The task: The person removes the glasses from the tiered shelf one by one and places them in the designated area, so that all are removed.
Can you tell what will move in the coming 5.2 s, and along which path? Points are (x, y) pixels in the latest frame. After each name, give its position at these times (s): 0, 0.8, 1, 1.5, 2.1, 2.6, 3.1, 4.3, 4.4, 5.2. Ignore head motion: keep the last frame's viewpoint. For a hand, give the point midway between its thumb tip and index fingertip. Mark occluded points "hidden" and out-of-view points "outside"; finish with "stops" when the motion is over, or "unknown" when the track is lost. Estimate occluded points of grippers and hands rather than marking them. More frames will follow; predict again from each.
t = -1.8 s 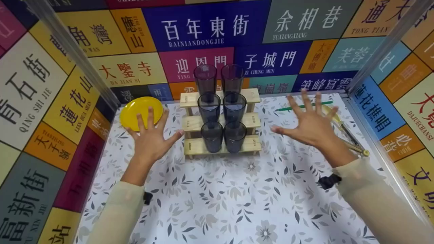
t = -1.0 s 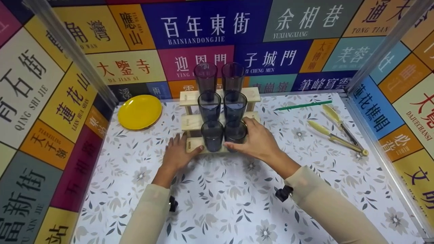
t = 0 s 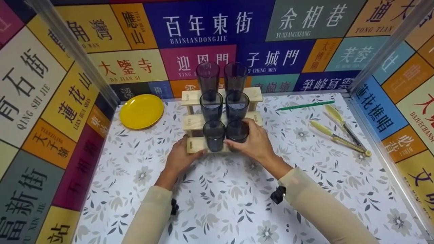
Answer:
blue-gray glass: (237, 134) (237, 134) (236, 135) (236, 135) (238, 134) (244, 133) (259, 131) (280, 127) stops
right hand: (237, 128) (237, 127) (237, 128) (237, 127) (238, 127) (244, 126) (259, 123) (282, 118) stops

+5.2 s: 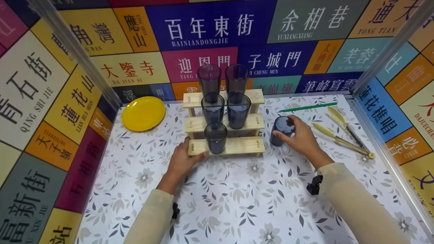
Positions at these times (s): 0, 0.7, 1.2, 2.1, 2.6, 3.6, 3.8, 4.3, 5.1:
blue-gray glass: (216, 138) (216, 138) (216, 138) (216, 138) (216, 138) (216, 137) (216, 137) (216, 137) (226, 135)
right hand: (285, 121) (282, 114) (264, 117) (238, 135) (227, 134) (218, 130) (217, 129) (217, 129) (227, 128)

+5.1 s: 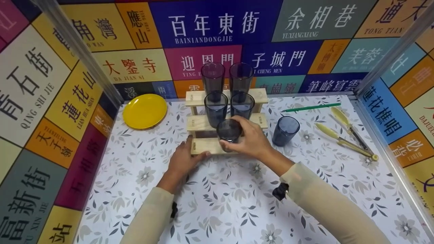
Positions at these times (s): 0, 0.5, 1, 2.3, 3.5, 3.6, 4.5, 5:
blue-gray glass: (229, 135) (247, 132) (267, 127) (317, 111) (315, 124) (312, 125) (308, 129) (307, 129)
right hand: (230, 127) (248, 125) (269, 120) (322, 102) (317, 116) (316, 117) (312, 121) (312, 120)

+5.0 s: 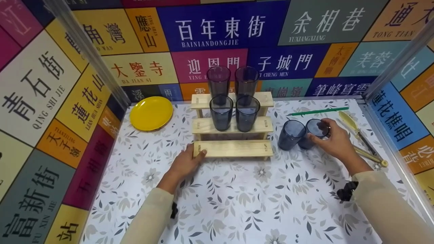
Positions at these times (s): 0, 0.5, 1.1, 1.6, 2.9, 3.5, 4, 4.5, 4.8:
right hand: (319, 124) (320, 118) (304, 109) (277, 107) (248, 105) (246, 103) (247, 105) (251, 104) (255, 103)

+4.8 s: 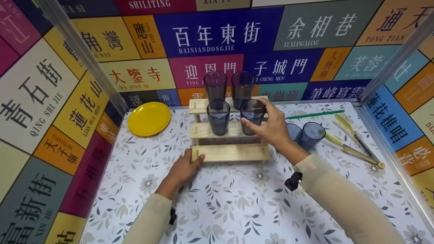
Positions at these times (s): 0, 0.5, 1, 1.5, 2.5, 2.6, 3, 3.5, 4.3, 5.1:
blue-gray glass: (252, 117) (260, 117) (273, 121) (283, 126) (296, 133) (297, 134) (297, 139) (300, 145) (297, 155) (294, 157)
right hand: (252, 108) (262, 109) (274, 113) (286, 117) (297, 125) (298, 126) (300, 132) (303, 139) (300, 148) (298, 150)

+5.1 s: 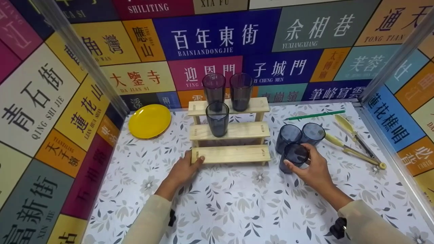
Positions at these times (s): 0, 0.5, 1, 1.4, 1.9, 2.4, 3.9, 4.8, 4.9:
right hand: (297, 151) (297, 152) (297, 151) (297, 151) (297, 152) (303, 148) (251, 121) (228, 113) (226, 112)

